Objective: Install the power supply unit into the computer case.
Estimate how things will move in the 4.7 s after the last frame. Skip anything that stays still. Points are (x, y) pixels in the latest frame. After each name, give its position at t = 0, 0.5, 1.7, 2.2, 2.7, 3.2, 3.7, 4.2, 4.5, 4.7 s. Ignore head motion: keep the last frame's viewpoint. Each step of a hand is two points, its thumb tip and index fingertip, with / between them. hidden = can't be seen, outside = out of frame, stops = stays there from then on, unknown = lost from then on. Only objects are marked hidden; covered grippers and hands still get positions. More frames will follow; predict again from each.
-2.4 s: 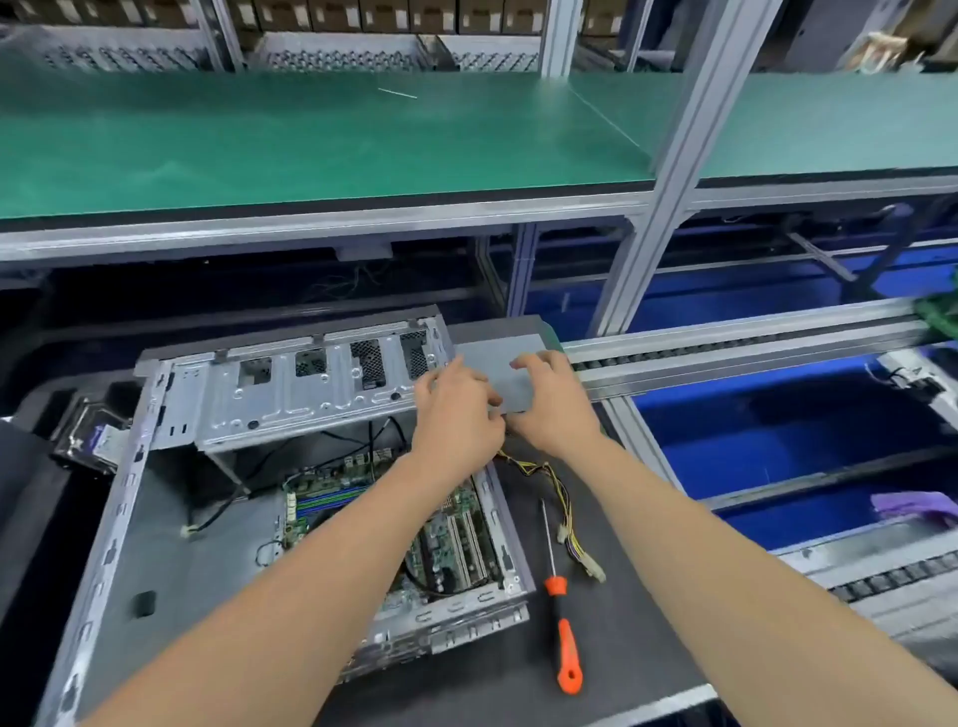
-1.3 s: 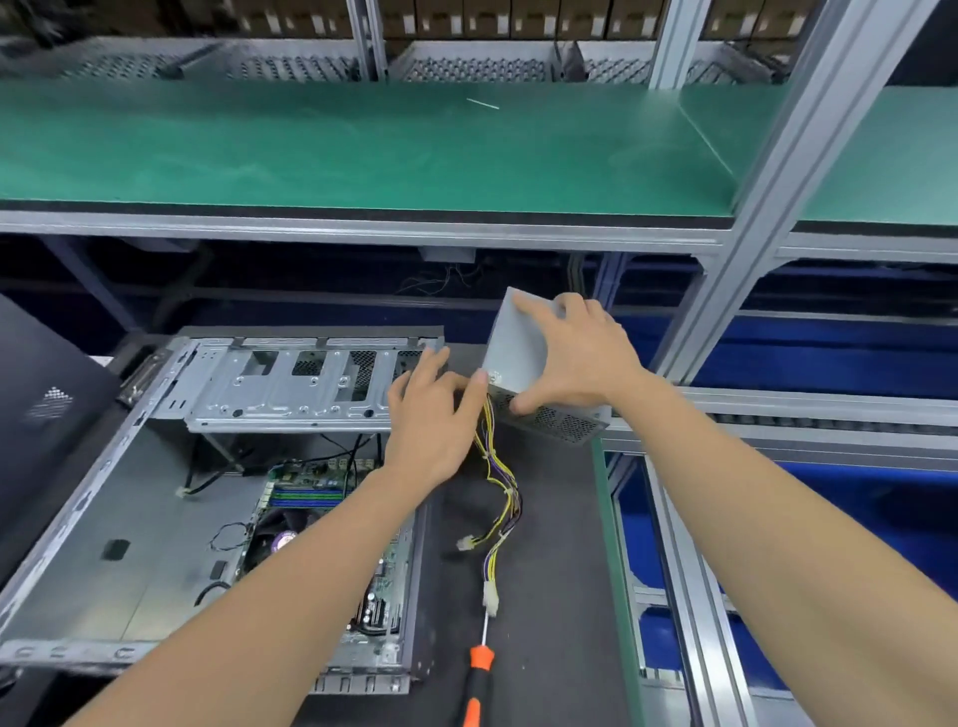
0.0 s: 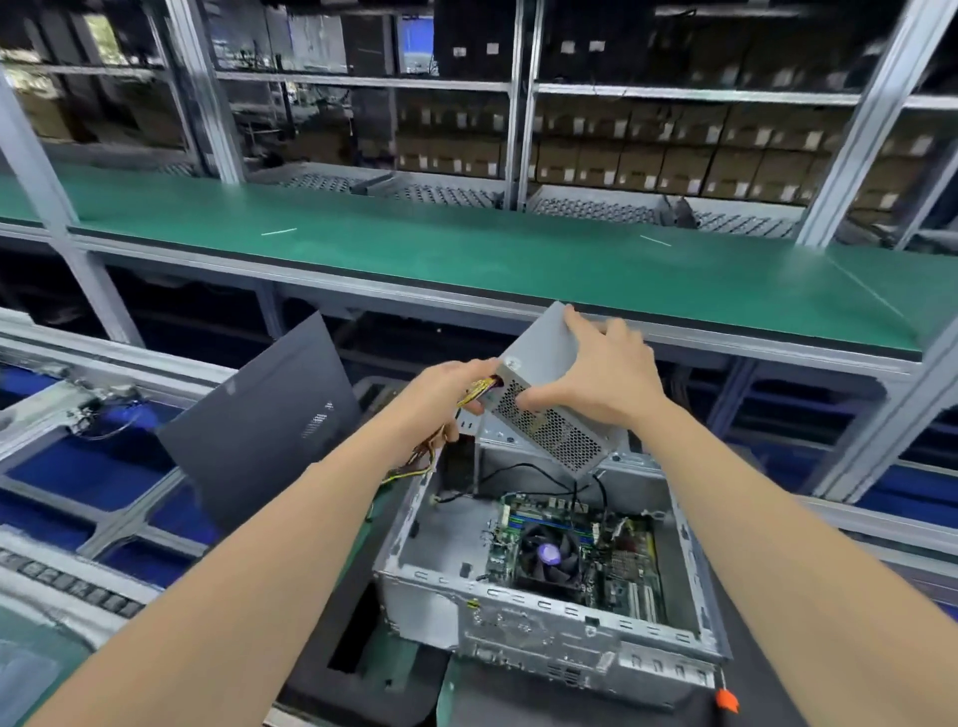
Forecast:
grey power supply unit: (551, 393) (558, 366) (546, 337) (535, 366) (498, 430) (502, 474) (491, 489) (485, 508) (473, 511) (468, 510)
left hand: (497, 353)/(490, 370) (529, 348)/(532, 369) (559, 422)/(499, 361) (515, 454)/(483, 386) (502, 426)/(506, 342) (485, 504)/(520, 389) (461, 513)/(513, 400) (473, 537)/(522, 434) (458, 541)/(499, 442) (464, 539)/(490, 449)
right hand: (517, 398)/(568, 306) (502, 364)/(566, 288) (573, 297)/(592, 293) (562, 344)/(557, 355) (522, 404)/(536, 356) (501, 428)/(512, 452) (544, 477)/(546, 475) (507, 457)/(497, 477) (484, 463)/(480, 481) (478, 465)/(474, 480)

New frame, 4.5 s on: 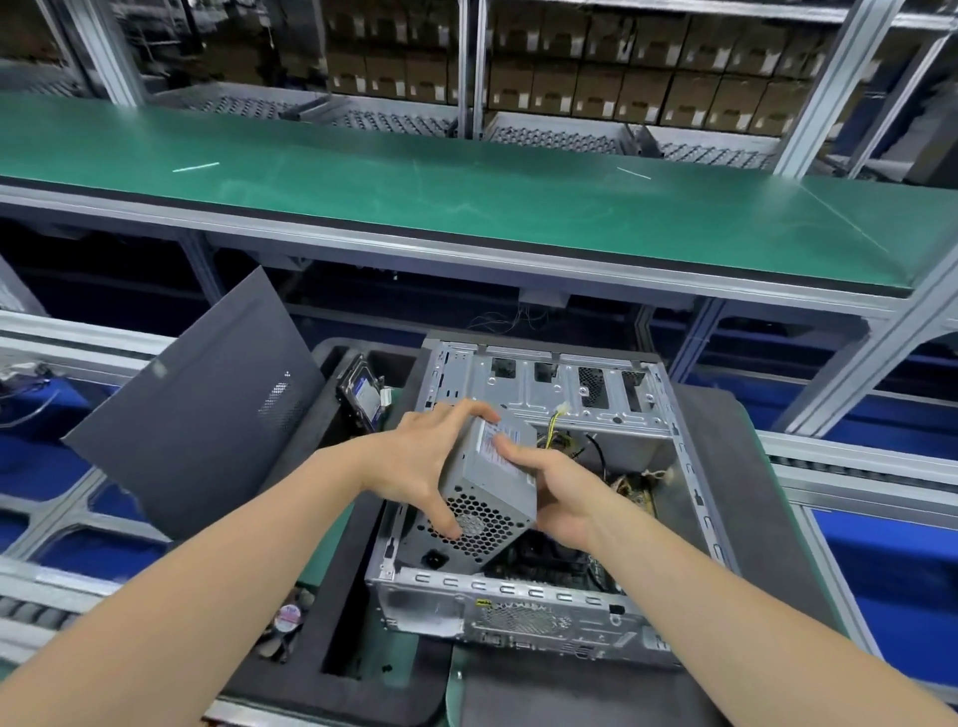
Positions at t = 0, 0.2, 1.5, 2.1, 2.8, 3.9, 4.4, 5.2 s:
grey power supply unit: (476, 498) (470, 497) (451, 501) (454, 502) (448, 497) (462, 493) (463, 495) (520, 495)
open metal computer case: (546, 502) (546, 502) (546, 502) (546, 502) (546, 502) (546, 502) (546, 502) (610, 499)
left hand: (463, 536)/(499, 417) (470, 531)/(488, 424) (454, 556)/(487, 427) (459, 561)/(491, 432) (447, 460)/(408, 404) (458, 455)/(439, 431) (474, 457)/(463, 463) (539, 458)/(519, 456)
right hand: (485, 444)/(478, 460) (479, 447)/(472, 461) (470, 507)/(484, 504) (502, 576)/(515, 556) (458, 458)/(481, 429) (530, 464)/(534, 418) (750, 614)/(768, 635) (795, 617)/(780, 601)

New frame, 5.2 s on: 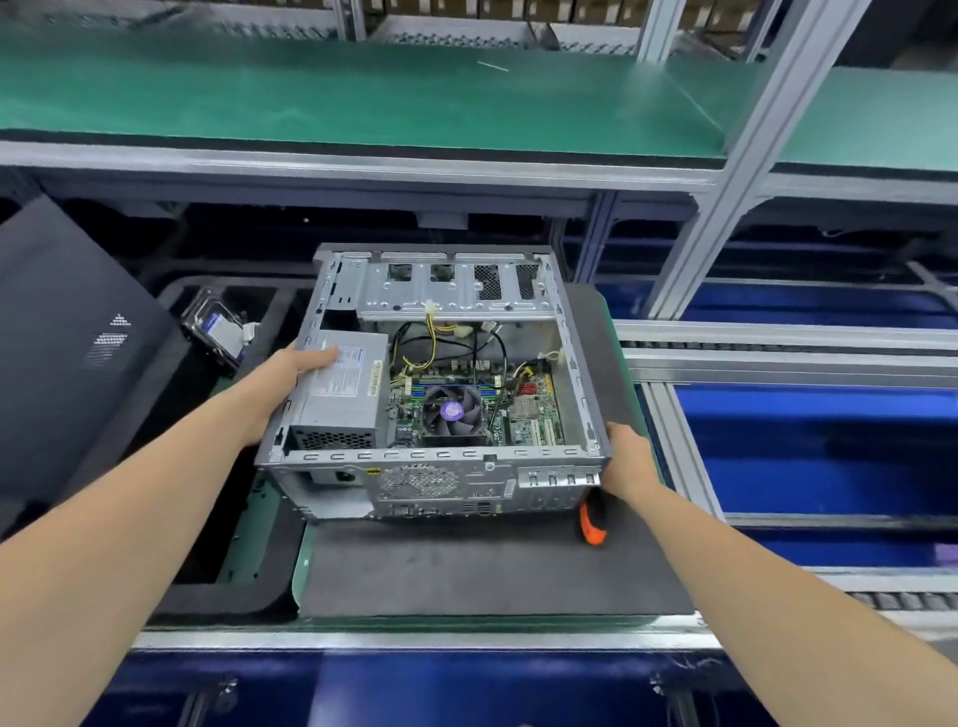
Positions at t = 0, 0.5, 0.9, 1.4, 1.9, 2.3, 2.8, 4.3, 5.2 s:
grey power supply unit: (338, 393) (353, 388) (349, 394) (342, 393) (342, 393) (344, 392) (341, 412) stops
left hand: (344, 353)/(341, 358) (326, 358)/(330, 343) (276, 340)/(313, 353) (297, 340)/(316, 337) (297, 341)/(305, 334) (295, 339)/(307, 332) (288, 340)/(302, 333) (326, 346)/(302, 333) (318, 350)/(315, 349)
right hand: (604, 463)/(596, 453) (562, 260)/(556, 283) unknown

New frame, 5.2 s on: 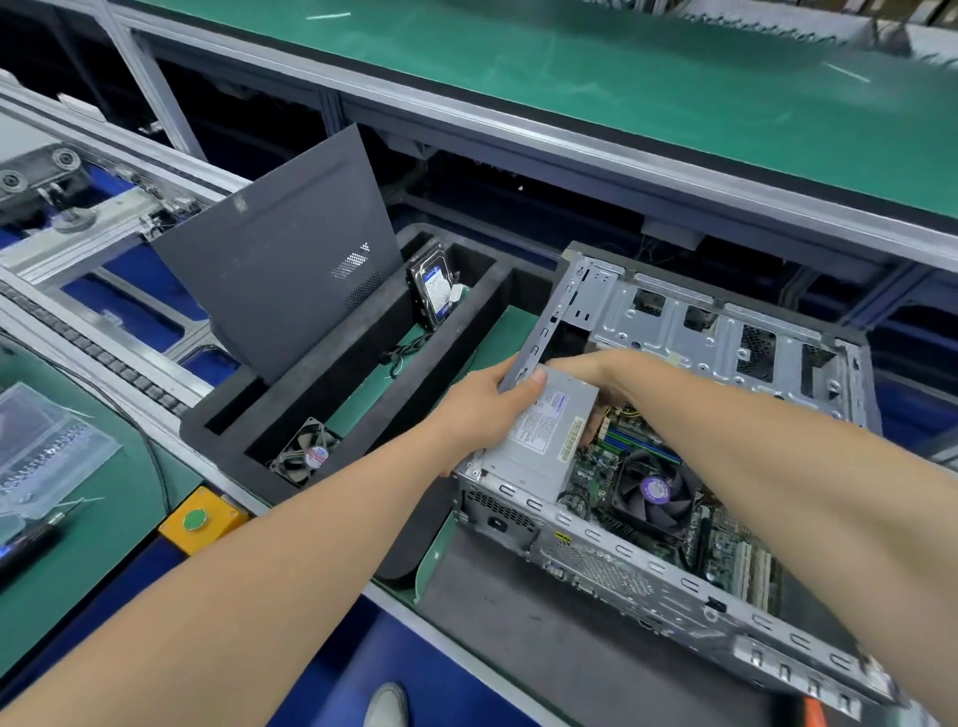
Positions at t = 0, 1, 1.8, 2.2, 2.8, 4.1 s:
left hand: (549, 369)/(537, 358) (549, 387)/(547, 372) (548, 439)/(546, 388) (540, 443)/(540, 388) (595, 441)/(596, 391) (561, 388)/(558, 363)
right hand: (525, 403)/(540, 429) (548, 379)/(540, 399) (540, 432)/(564, 401) (597, 432)/(591, 445) (578, 488)/(593, 487) (535, 387)/(545, 410)

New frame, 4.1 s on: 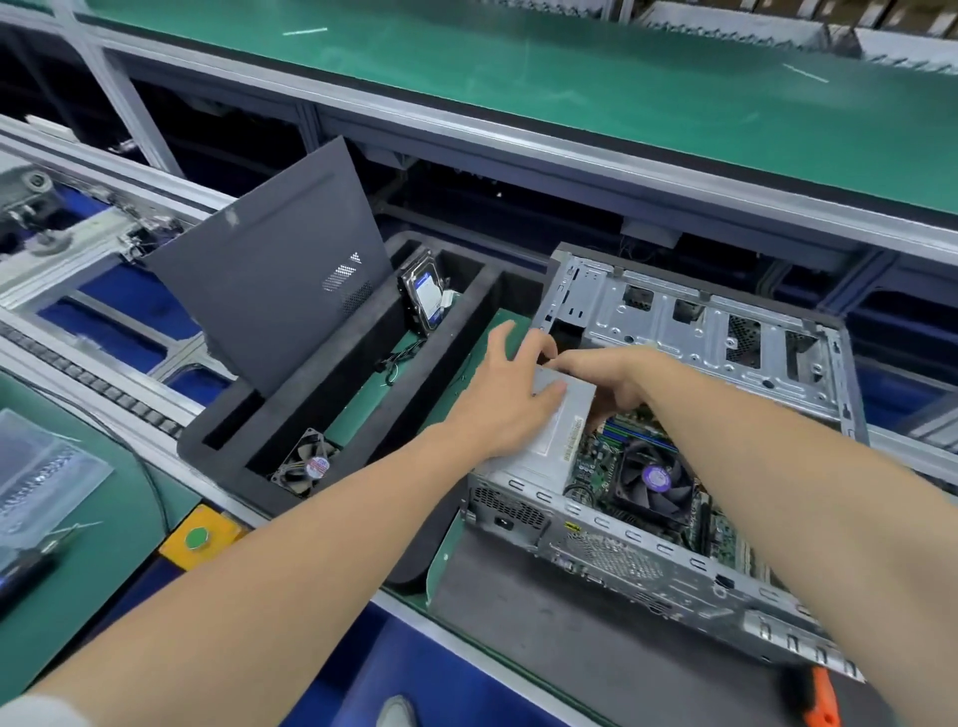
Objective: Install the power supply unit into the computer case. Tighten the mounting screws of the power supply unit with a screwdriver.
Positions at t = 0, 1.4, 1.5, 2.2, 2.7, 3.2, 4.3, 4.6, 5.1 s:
open metal computer case: (674, 450) (674, 450) (674, 450) (674, 450) (674, 450) (641, 450) (671, 451) stops
orange-handled screwdriver: (817, 694) (817, 694) (817, 694) (817, 694) (817, 694) (817, 694) (890, 436) (533, 370) (425, 320)
left hand: (561, 383)/(556, 360) (532, 349)/(544, 333) (536, 346)/(549, 334) (553, 370)/(546, 376) (778, 448)/(799, 440) (890, 579)/(898, 537) (677, 410)/(707, 396) (434, 345)/(460, 335) (369, 389)/(382, 385)
right hand: (534, 385)/(545, 407) (530, 379)/(543, 402) (533, 380)/(545, 400) (578, 373)/(580, 408) (849, 443)/(835, 450) (926, 620)/(910, 619) (829, 401)/(834, 387) (519, 349)/(526, 343) (440, 318)/(447, 314)

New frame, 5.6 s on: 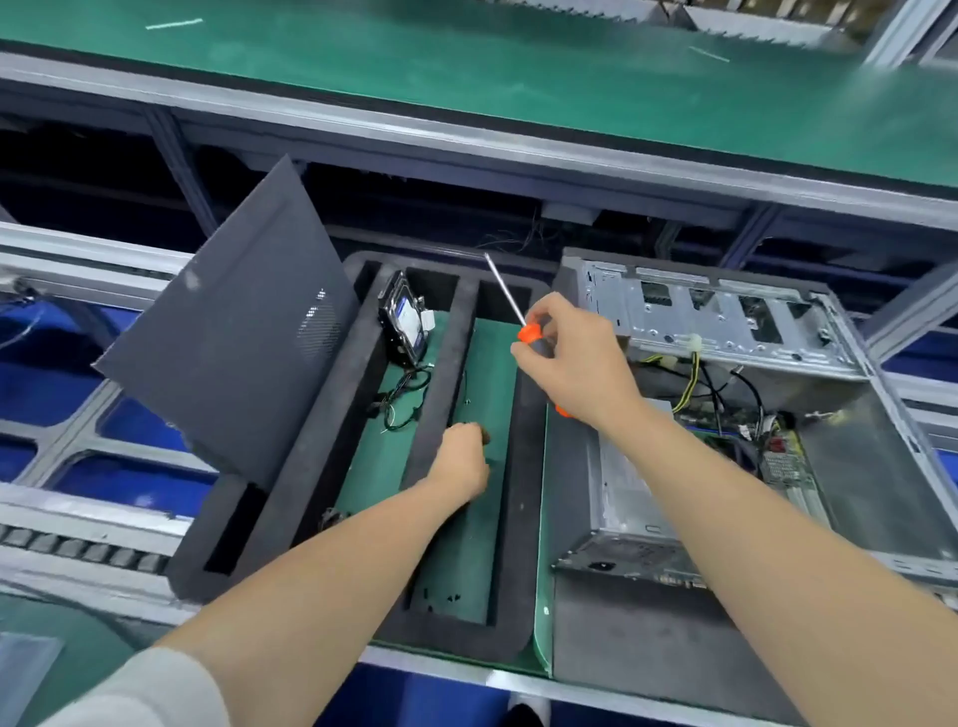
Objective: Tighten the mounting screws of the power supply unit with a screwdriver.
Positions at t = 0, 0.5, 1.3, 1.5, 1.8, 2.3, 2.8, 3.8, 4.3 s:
orange-handled screwdriver: (534, 342) (539, 331) (538, 394) (566, 436) (643, 476) (894, 671) outside outside outside
small screw: hidden hidden (471, 305) (487, 331) (530, 345) (701, 455) (723, 583) (700, 574) (705, 592)
left hand: (469, 453)/(479, 436) (473, 414)/(473, 397) (471, 313)/(493, 316) (487, 330)/(507, 336) (525, 335)/(546, 346) (710, 446)/(707, 452) (730, 588)/(745, 586) (703, 588)/(715, 586) (715, 589)/(720, 594)
right hand: (523, 343)/(533, 334) (520, 340)/(533, 331) (524, 394)/(525, 385) (549, 427)/(546, 415) (613, 456)/(605, 442) (809, 608)/(781, 589) outside outside (723, 723)/(727, 715)

